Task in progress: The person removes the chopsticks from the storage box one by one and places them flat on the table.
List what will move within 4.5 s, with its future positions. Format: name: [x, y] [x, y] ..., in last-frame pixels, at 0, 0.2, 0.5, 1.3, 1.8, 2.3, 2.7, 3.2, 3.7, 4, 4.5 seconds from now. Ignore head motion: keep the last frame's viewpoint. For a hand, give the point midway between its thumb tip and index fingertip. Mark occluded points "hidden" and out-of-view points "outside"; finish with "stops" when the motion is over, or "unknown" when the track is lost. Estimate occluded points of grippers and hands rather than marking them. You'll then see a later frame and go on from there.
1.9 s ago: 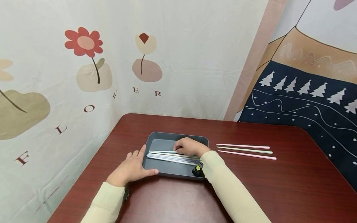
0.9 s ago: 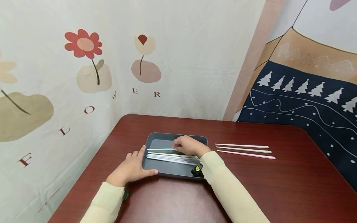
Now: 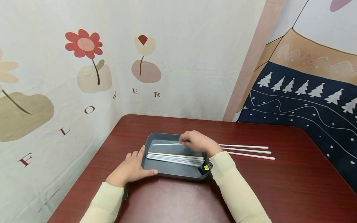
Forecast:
light blue chopstick: [181, 144] [186, 143] [196, 143] [237, 150] [247, 156] [248, 159] stops
right hand: [177, 144] [182, 143] [192, 143] [231, 150] [242, 156] [241, 159] [241, 160] [242, 161] [237, 156] [228, 152] [208, 148]

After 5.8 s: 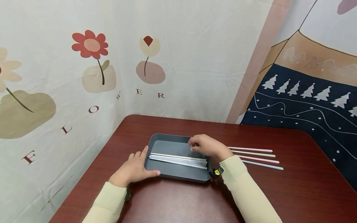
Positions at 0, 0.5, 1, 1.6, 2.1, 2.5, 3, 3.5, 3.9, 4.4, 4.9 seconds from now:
cream chopstick: [178, 156] [178, 156] [178, 156] [179, 155] [179, 154] [178, 154] [178, 152] [180, 147] [196, 146] [216, 148] [233, 155]
right hand: [184, 149] [177, 151] [174, 156] [174, 156] [173, 156] [173, 156] [173, 153] [177, 148] [191, 146] [212, 149] [227, 156]

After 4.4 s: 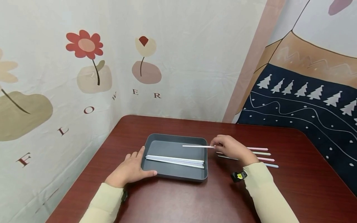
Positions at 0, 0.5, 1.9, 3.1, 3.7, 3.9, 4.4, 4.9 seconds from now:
cream chopstick: [213, 147] [229, 154] [249, 165] stops
right hand: [208, 148] [224, 155] [244, 166] [227, 157] [194, 150] [186, 150] [175, 152] [170, 155]

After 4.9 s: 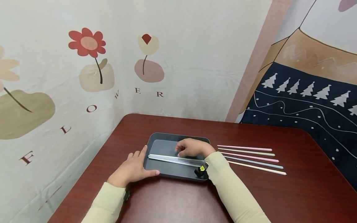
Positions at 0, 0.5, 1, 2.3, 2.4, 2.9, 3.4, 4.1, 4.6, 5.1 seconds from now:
off-white chopstick: [177, 157] [177, 157] [178, 156] [178, 151] [178, 150] [184, 147] [210, 150] [247, 158] [255, 169] [256, 171]
right hand: [172, 155] [172, 157] [171, 157] [172, 152] [173, 152] [179, 148] [203, 151] [240, 159] [248, 170] [248, 171]

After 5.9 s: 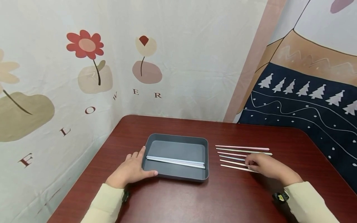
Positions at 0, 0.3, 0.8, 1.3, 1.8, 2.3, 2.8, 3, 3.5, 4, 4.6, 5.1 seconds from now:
light blue chopstick: hidden hidden hidden [176, 160] [176, 160] [175, 160] [175, 159] [175, 158] [177, 156] [176, 157] [175, 153] [178, 149]
right hand: [243, 168] [232, 160] [205, 148] [180, 147] [169, 157] [169, 160] [170, 159] [170, 158] [170, 158] [170, 158] [169, 154] [173, 150]

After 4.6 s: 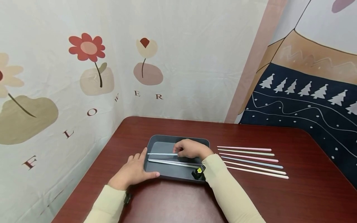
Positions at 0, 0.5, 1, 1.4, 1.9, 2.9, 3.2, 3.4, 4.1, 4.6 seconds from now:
light blue chopstick: [176, 154] [179, 150] [195, 150] [214, 150] [234, 156] [257, 175] stops
right hand: [171, 155] [175, 151] [190, 151] [209, 151] [229, 157] [251, 175] [251, 177] stops

